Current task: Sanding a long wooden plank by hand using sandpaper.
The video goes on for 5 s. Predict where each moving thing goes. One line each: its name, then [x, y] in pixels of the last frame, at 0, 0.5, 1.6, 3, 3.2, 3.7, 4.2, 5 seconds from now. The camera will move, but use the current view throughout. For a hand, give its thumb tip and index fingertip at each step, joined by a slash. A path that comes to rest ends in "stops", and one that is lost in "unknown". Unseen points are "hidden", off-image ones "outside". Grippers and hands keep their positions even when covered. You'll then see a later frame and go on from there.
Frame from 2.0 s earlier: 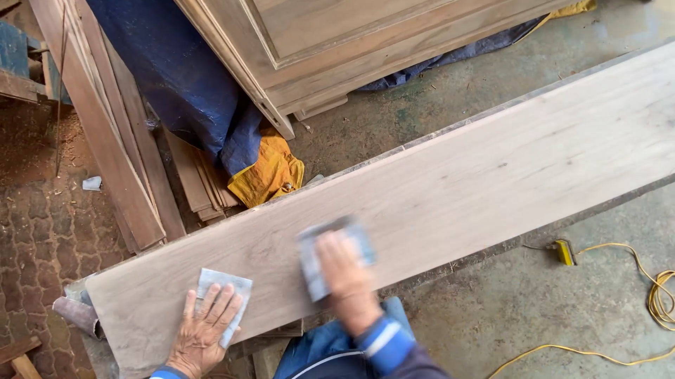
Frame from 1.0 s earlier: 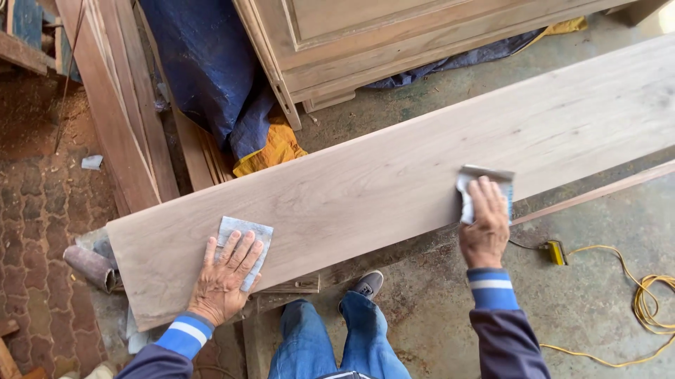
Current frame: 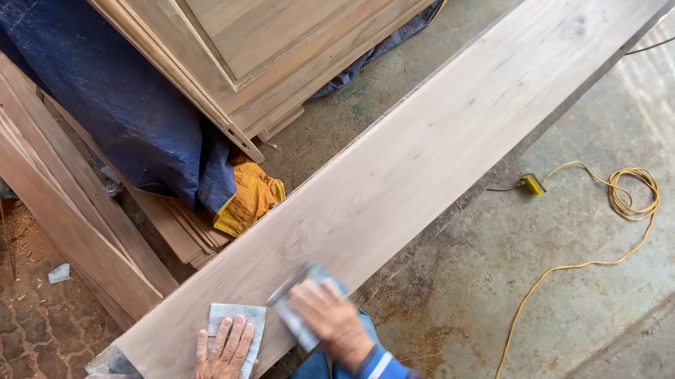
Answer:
pale grey sandpaper sheet: [236, 333] [259, 323] [318, 298] [256, 335] [255, 334] [257, 336] [254, 339] [251, 335]
grey sandpaper with blue edge: [307, 303] [348, 274] [476, 171] [346, 249] [456, 146] [394, 165] [304, 202] [364, 182]
left hand: [256, 357]/[248, 327] [271, 339]/[274, 322] [310, 326]/[329, 295] [251, 367]/[263, 343] [250, 369]/[263, 345] [251, 372]/[264, 345] [249, 373]/[264, 341] [250, 373]/[260, 339]
right hand: [315, 295]/[307, 280] [349, 273]/[343, 254] [437, 173]/[446, 164] [352, 244]/[340, 229] [425, 156]/[433, 144] [370, 188]/[365, 167] [308, 218]/[290, 198] [349, 197]/[349, 174]

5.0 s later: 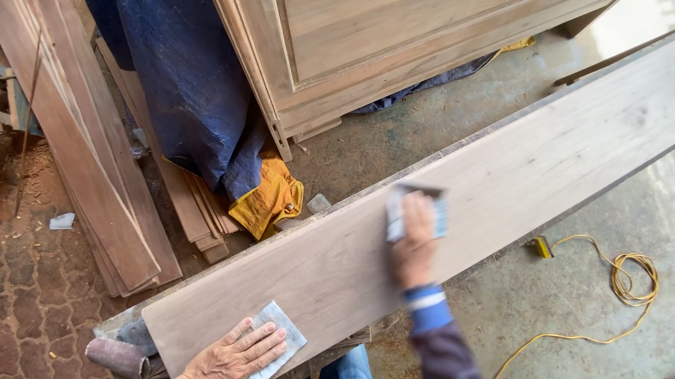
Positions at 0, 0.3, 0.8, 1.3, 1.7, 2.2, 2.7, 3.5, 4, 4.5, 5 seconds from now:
pale grey sandpaper sheet: [273, 337] [273, 336] [272, 343] [269, 346] [272, 336] [457, 220] [341, 291] [349, 298] [386, 266] [363, 294] [368, 286]
grey sandpaper with blue edge: [417, 213] [389, 248] [338, 298] [312, 313] [481, 239] [567, 200] [438, 263] [522, 157] [518, 178] [440, 236] [536, 200]
left hand: [266, 377]/[283, 344] [264, 373]/[282, 343] [263, 376]/[282, 345] [263, 371]/[285, 344] [262, 374]/[280, 343] [449, 251]/[471, 219] [344, 313]/[351, 296] [342, 322]/[361, 299] [373, 293]/[401, 262] [353, 319]/[375, 289] [363, 320]/[374, 284]
right hand: [397, 223]/[404, 202] [382, 257]/[378, 239] [346, 303]/[336, 282] [320, 315]/[306, 298] [456, 241]/[466, 227] [543, 201]/[549, 194] [448, 259]/[441, 243] [490, 171]/[489, 151] [499, 188]/[495, 169] [436, 244]/[427, 224] [515, 206]/[515, 193]

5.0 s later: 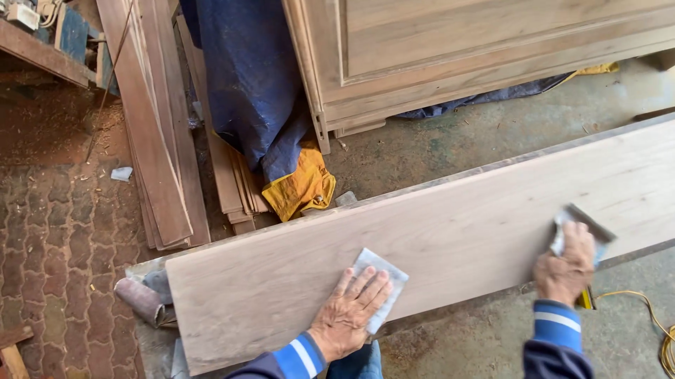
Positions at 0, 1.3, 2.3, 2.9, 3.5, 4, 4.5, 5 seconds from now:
pale grey sandpaper sheet: [377, 286] [220, 322] [215, 323] [375, 276] [277, 296] [239, 327] [229, 317] [216, 324]
grey sandpaper with blue edge: [581, 235] [396, 237] [448, 301] [468, 281] [423, 288] [321, 281] [292, 271] [433, 237]
left hand: [364, 319]/[382, 285] [222, 353]/[230, 322] [220, 356]/[230, 322] [356, 304]/[387, 278] [286, 329]/[292, 292] [283, 324]/[250, 306] [261, 307]/[223, 301] [249, 304]/[212, 310]
right hand: [554, 236]/[557, 222] [369, 241]/[375, 220] [412, 293]/[418, 287] [449, 276]/[458, 267] [418, 296]/[412, 272] [340, 300]/[309, 284] [301, 290]/[272, 280] [431, 250]/[408, 244]

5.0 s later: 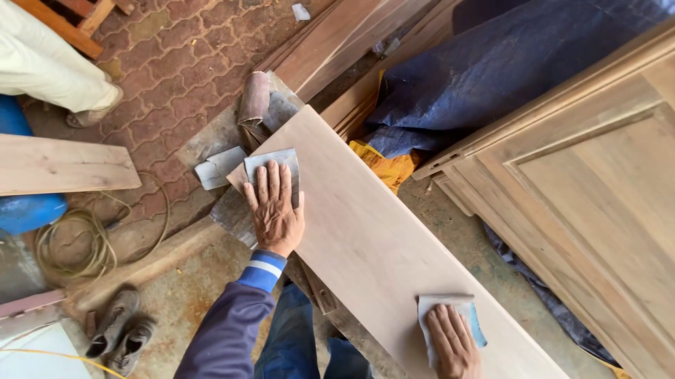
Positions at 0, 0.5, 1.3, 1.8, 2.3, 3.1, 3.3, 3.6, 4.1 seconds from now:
pale grey sandpaper sheet: [273, 177] [273, 181] [276, 181] [276, 179] [276, 182] [265, 186] [262, 184] [249, 180] [238, 183]
grey sandpaper with blue edge: [450, 325] [367, 239] [388, 197] [324, 130] [421, 241] [361, 222] [300, 133] [381, 258] [295, 158]
left hand: [301, 195]/[283, 167] [299, 197]/[283, 169] [299, 208]/[286, 170] [302, 201]/[288, 171] [301, 202]/[287, 171] [288, 209]/[274, 175] [286, 211]/[267, 174] [274, 205]/[254, 169] [268, 199]/[245, 175]
right hand: [435, 329]/[431, 306] [367, 258]/[353, 231] [385, 215]/[376, 189] [323, 153]/[319, 123] [405, 252]/[401, 227] [351, 234]/[342, 209] [298, 160]/[286, 134] [367, 265]/[357, 244] [297, 182]/[283, 158]

